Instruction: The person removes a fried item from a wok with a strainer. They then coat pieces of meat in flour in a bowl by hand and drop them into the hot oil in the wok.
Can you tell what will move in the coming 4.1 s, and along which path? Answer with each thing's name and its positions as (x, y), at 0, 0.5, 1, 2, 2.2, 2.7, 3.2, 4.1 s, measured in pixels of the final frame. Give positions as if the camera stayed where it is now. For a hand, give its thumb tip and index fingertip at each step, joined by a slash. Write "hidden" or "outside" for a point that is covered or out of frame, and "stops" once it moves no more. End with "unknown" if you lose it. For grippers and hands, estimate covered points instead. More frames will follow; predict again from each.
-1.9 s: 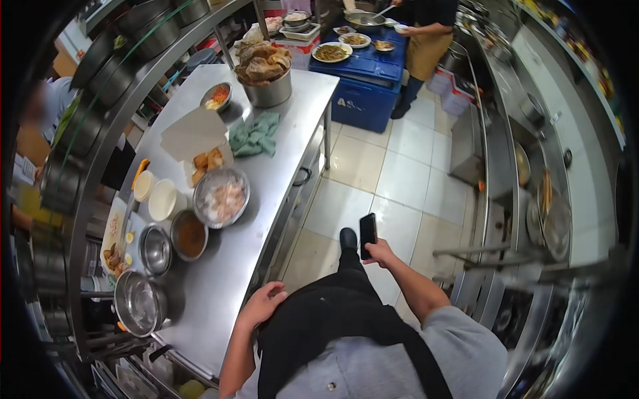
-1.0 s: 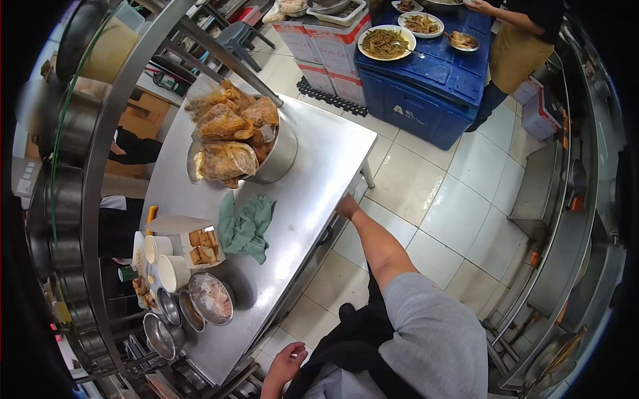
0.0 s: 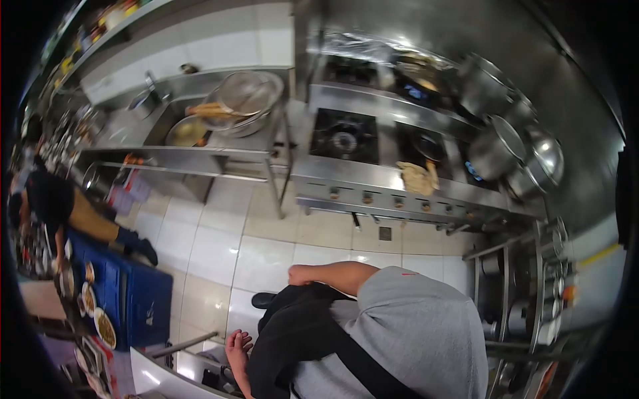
long-handled mesh strainer: (246, 94) (246, 94) (246, 94) (355, 54) (417, 57) (440, 72) (431, 79) (432, 70)
golden fried square piece: (425, 85) (425, 85) (425, 85) (425, 85) (425, 85) (425, 85) (425, 85) (424, 64)
left hand: (238, 334)/(239, 330) (292, 318)/(291, 316) (323, 330)/(322, 333) (296, 297)/(295, 299) (325, 270)/(323, 274) (362, 256)/(360, 259) (366, 258)/(363, 262) (370, 256)/(366, 260)
right hand: (292, 282)/(298, 285) (381, 276)/(383, 278) (273, 178)/(271, 182) (409, 108)/(406, 108) (452, 103)/(449, 102) (464, 95)/(462, 96) (456, 96)/(458, 96) (455, 88)/(453, 89)

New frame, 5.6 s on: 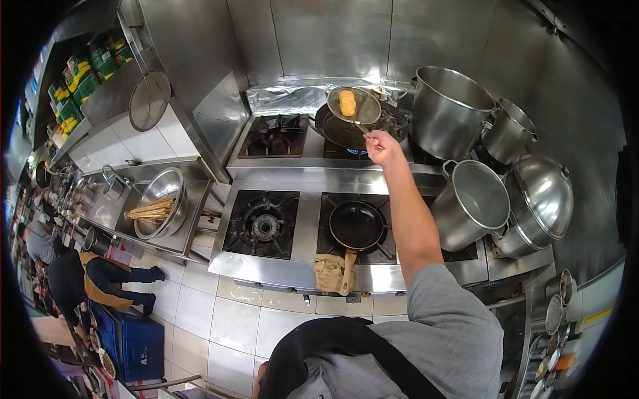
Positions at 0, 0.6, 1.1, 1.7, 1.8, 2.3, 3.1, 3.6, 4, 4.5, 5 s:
long-handled mesh strainer: (354, 106) (366, 112) (299, 145) outside hidden hidden (152, 325) (157, 205) (162, 198) stops
golden fried square piece: (347, 103) (371, 113) (291, 154) outside hidden hidden hidden hidden hidden hidden hidden
steel bowl of floured meat: hidden hidden hidden outside outside outside outside outside outside outside (210, 363)
left hand: (271, 359)/(273, 359) (274, 359)/(275, 360) (285, 371)/(284, 373) outside outside outside outside outside outside outside (224, 373)/(229, 369)
right hand: (368, 133)/(368, 133) (380, 141)/(384, 138) (357, 191)/(362, 201) outside outside unknown

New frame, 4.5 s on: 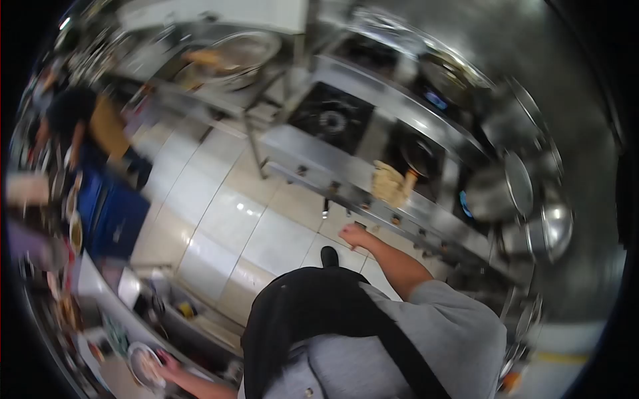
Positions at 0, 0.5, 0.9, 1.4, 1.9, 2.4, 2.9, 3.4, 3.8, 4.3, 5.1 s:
steel bowl of floured meat: (147, 365) (237, 238) (271, 211) (285, 168) (367, 157) (374, 149) stops
small black frying pan with wooden handle: (419, 156) (421, 158) (369, 122) (340, 103) stops
beige cloth rag: (388, 184) (388, 184) (388, 184) (388, 184) (436, 216) (444, 222) stops
left hand: (150, 357)/(152, 349) (248, 255)/(252, 252) (273, 236)/(278, 234) (280, 185)/(285, 187) (359, 164)/(361, 170) (381, 170)/(378, 181) (388, 156)/(384, 162) (392, 155)/(386, 160) (388, 153)/(383, 157) (385, 147)/(383, 141) (388, 143)/(389, 141)
right hand: (339, 234)/(342, 237) (401, 186)/(399, 187) (365, 166)/(364, 168) (348, 154)/(354, 158) (429, 211)/(430, 210) (397, 228)/(395, 231) (397, 224)/(396, 224) (398, 220)/(395, 220) (398, 219)/(394, 220) (403, 225)/(395, 227) (402, 169)/(396, 179)

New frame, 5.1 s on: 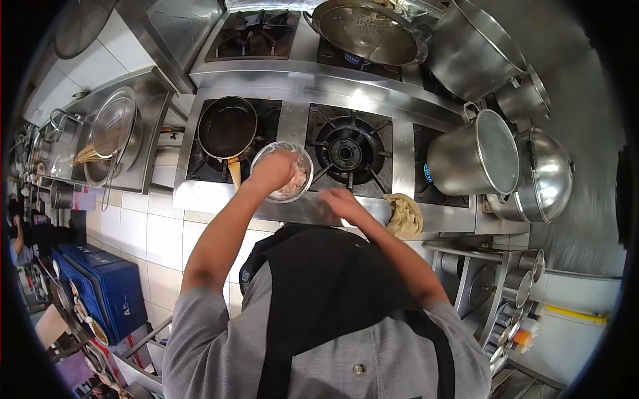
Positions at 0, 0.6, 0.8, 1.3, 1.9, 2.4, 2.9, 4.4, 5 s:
steel bowl of floured meat: (283, 172) (313, 203) (333, 199) (350, 205) (351, 207) (343, 203) (337, 201) stops
floured piece of meat: hidden hidden (323, 148) (343, 97) (362, 49) (364, 44) stops
left hand: (291, 166)/(293, 160) (298, 144)/(289, 166) (325, 146)/(320, 161) (382, 83)/(383, 84) (369, 37)/(365, 35) (346, 148)/(340, 145) (339, 198)/(345, 187) (347, 189)/(353, 193) (348, 185)/(339, 192)
right hand: (321, 192)/(320, 201) (336, 204)/(337, 214) (355, 205)/(356, 211) (371, 212)/(371, 223) (372, 219)/(371, 227) (365, 212)/(367, 219) (357, 205)/(356, 210) stops

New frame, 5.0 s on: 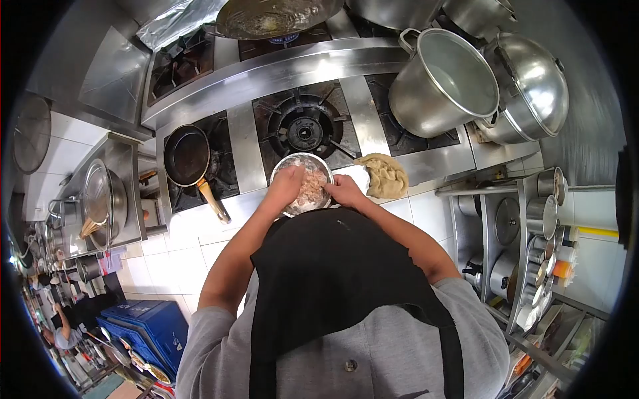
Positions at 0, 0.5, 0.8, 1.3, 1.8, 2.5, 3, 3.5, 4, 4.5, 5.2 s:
floured piece of meat: (299, 175) (276, 61) (277, 15) (298, 9) hidden hidden hidden hidden hidden hidden hidden
floured piece of meat: hidden hidden hidden hidden hidden hidden (289, 177) (269, 168) (277, 168) (285, 166) (278, 169)
left hand: (303, 167)/(299, 176) (278, 59)/(270, 77) (276, 10)/(276, 10) (268, 0)/(266, 0) (314, 188)/(313, 170) (313, 180)/(309, 175) (292, 180)/(291, 172) (270, 170)/(272, 162) (263, 160)/(267, 147) (265, 157)/(273, 157) (276, 157)/(279, 150)
right hand: (323, 184)/(325, 189) (323, 185)/(327, 192) (324, 185)/(331, 193) (326, 182)/(333, 190) (319, 183)/(321, 189) (318, 184)/(318, 188) (318, 184)/(319, 187) (318, 185)/(321, 185) (284, 182)/(281, 172) (278, 176)/(285, 158) (297, 170)/(300, 169)

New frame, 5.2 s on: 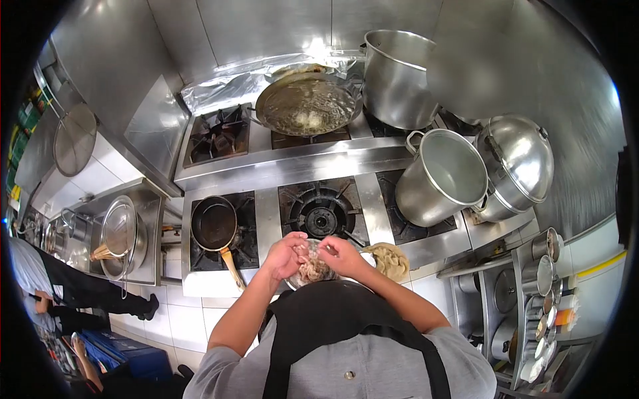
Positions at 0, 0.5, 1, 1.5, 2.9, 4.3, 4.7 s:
floured piece of meat: (302, 250) (316, 91) (323, 112) (322, 114) hidden hidden hidden
left hand: (302, 241)/(304, 235) (320, 88)/(320, 84) (323, 105)/(322, 104) (280, 183)/(278, 178) (305, 255)/(308, 248) (316, 265)/(312, 264) (327, 259)/(318, 261)
right hand: (319, 253)/(321, 252) (361, 261)/(361, 264) (377, 270)/(376, 274) (338, 261)/(344, 270) (331, 265)/(336, 270) stops

